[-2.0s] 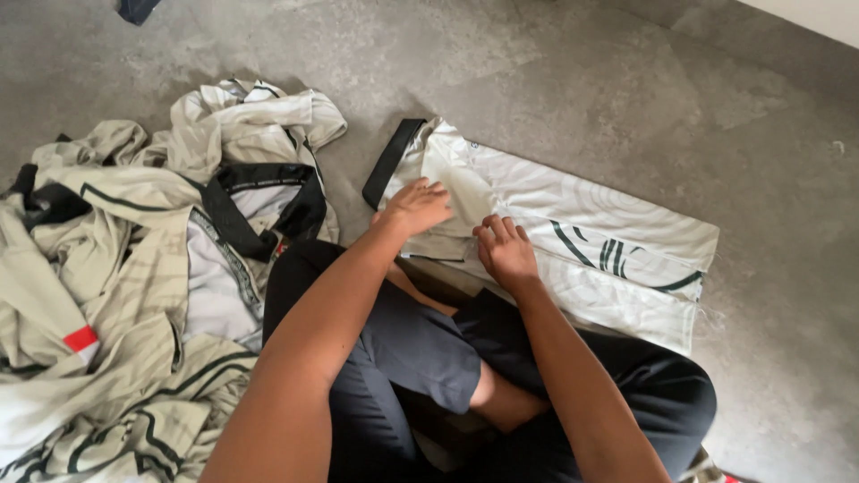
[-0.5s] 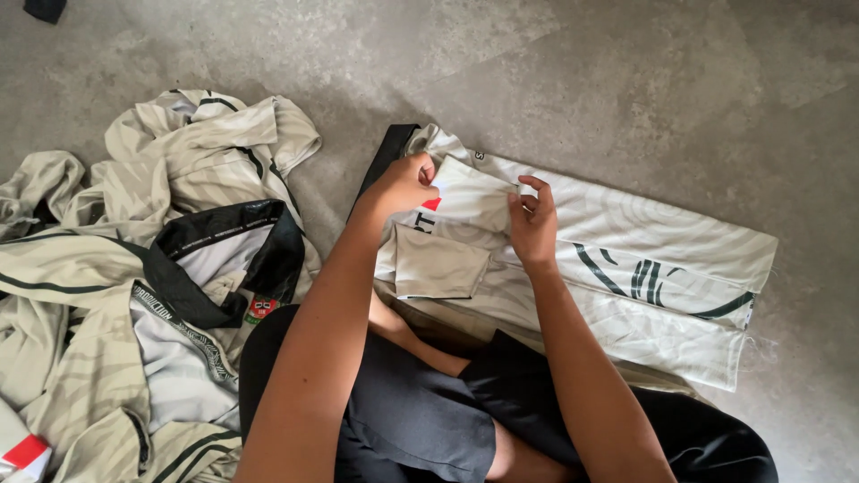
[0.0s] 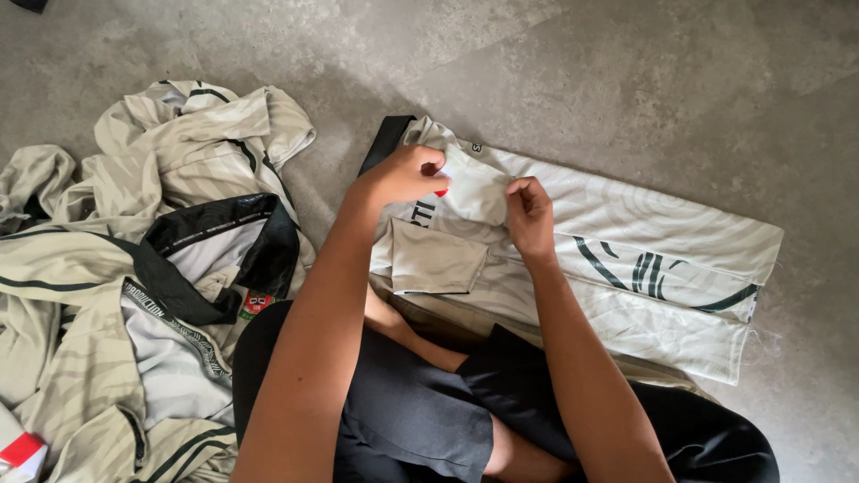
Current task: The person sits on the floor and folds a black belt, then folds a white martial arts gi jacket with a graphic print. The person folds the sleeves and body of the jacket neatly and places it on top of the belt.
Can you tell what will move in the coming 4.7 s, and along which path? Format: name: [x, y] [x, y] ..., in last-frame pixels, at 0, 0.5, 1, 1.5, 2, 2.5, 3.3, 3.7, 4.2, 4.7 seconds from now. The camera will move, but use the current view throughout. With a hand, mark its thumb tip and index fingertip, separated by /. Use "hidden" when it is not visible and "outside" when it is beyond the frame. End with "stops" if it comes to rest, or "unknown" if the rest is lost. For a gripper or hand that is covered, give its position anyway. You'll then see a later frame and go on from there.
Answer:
left hand: [445, 183]/[424, 185] [430, 133]/[423, 133] [435, 146]/[418, 144] [445, 174]/[437, 174] [427, 175]/[424, 162] [439, 205]/[431, 156] [463, 183]/[466, 162] [471, 199]/[465, 158] [473, 198]/[466, 159] [464, 158]/[460, 135]
right hand: [511, 190]/[509, 192] [496, 203]/[489, 189] [498, 204]/[491, 190] [507, 200]/[503, 174] [502, 196]/[506, 165] [504, 204]/[521, 181] [495, 195]/[500, 177] [467, 218]/[483, 184] [621, 226]/[639, 197] [709, 255]/[733, 228]

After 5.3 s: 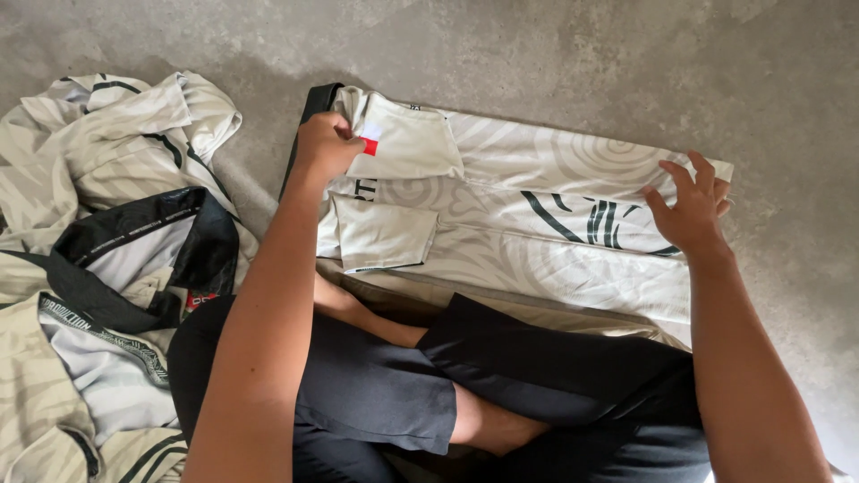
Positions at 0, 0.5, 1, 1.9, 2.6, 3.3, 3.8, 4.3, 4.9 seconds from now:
white patterned shirt with black collar: [507, 205] [506, 207] [501, 206] [499, 208] [499, 193] [501, 183] [500, 179] [520, 174] [513, 179]
left hand: [357, 145]/[353, 143] [396, 143]/[376, 114] [425, 180]/[443, 185] [481, 183]/[475, 141] [482, 165]/[478, 123] [484, 155]/[479, 114] [691, 170]/[698, 164] [693, 183]/[706, 184] [691, 157]/[696, 152]
right hand: [645, 195]/[657, 168] [688, 207]/[699, 188] [674, 218]/[680, 209] [689, 196]/[704, 174] [623, 183]/[640, 150] [747, 196]/[740, 194] [692, 284]/[701, 294] [686, 290]/[692, 294] [682, 288]/[683, 285]

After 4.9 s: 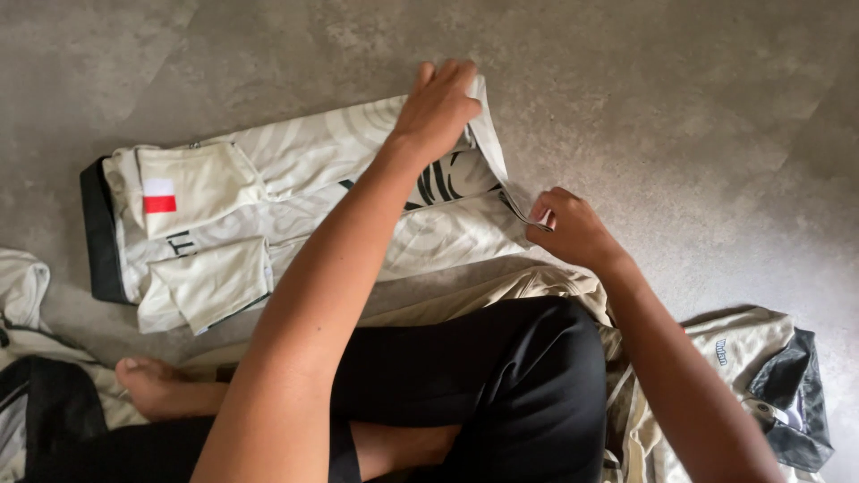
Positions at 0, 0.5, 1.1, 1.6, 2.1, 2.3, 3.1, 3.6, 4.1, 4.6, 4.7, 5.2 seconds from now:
white patterned shirt with black collar: [311, 208] [276, 217] [265, 217] [269, 218] [276, 218] [274, 217] [267, 220] [275, 219] [272, 220] [266, 222] [269, 219] [295, 211]
left hand: [468, 104]/[473, 95] [343, 154]/[352, 161] [367, 151]/[350, 133] [382, 188]/[364, 163] [393, 227]/[372, 201] [423, 229]/[394, 192] [451, 246]/[422, 199] [399, 254]/[370, 256] [388, 256]/[379, 265] [422, 253]/[414, 249] [439, 249]/[429, 250] [491, 245]/[486, 238]
right hand: [531, 230]/[533, 226] [398, 263]/[390, 245] [364, 278]/[385, 269] [428, 184]/[442, 179] [451, 176]/[463, 175] [452, 160]/[464, 150] [401, 173]/[403, 135] [399, 141]/[390, 109] [361, 133]/[352, 112] [375, 105]/[374, 104] [396, 100]/[393, 99] [433, 89]/[431, 88]

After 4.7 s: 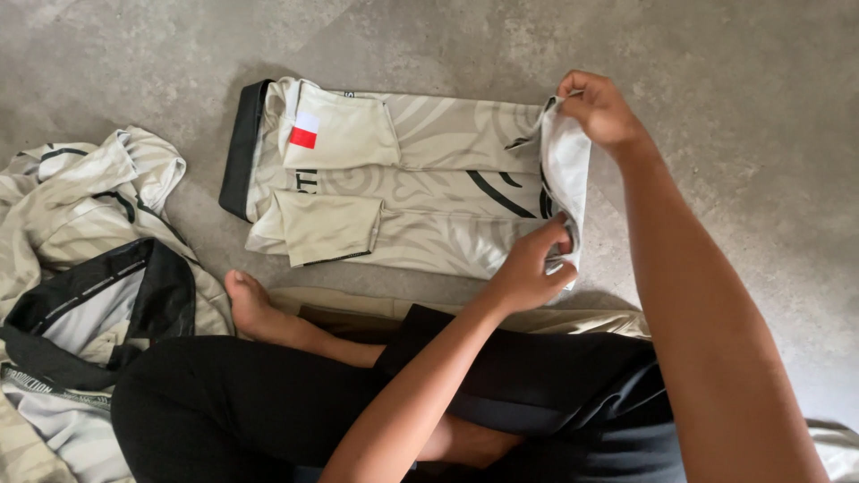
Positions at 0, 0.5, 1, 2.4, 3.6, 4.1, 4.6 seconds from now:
white patterned shirt with black collar: [407, 184] [431, 183] [410, 184] [406, 182] [413, 181] [423, 180] [422, 178]
left hand: [572, 264]/[561, 262] [624, 276]/[618, 268] [553, 244]/[550, 254] [569, 300]/[560, 253] [579, 114]/[611, 99] [592, 115]/[595, 113] [576, 164]/[577, 143]
right hand: [561, 108]/[560, 105] [604, 108]/[606, 106] [537, 123]/[525, 114] [548, 145]/[559, 105] [583, 167]/[603, 183] [591, 160]/[622, 188] [581, 172]/[592, 182]

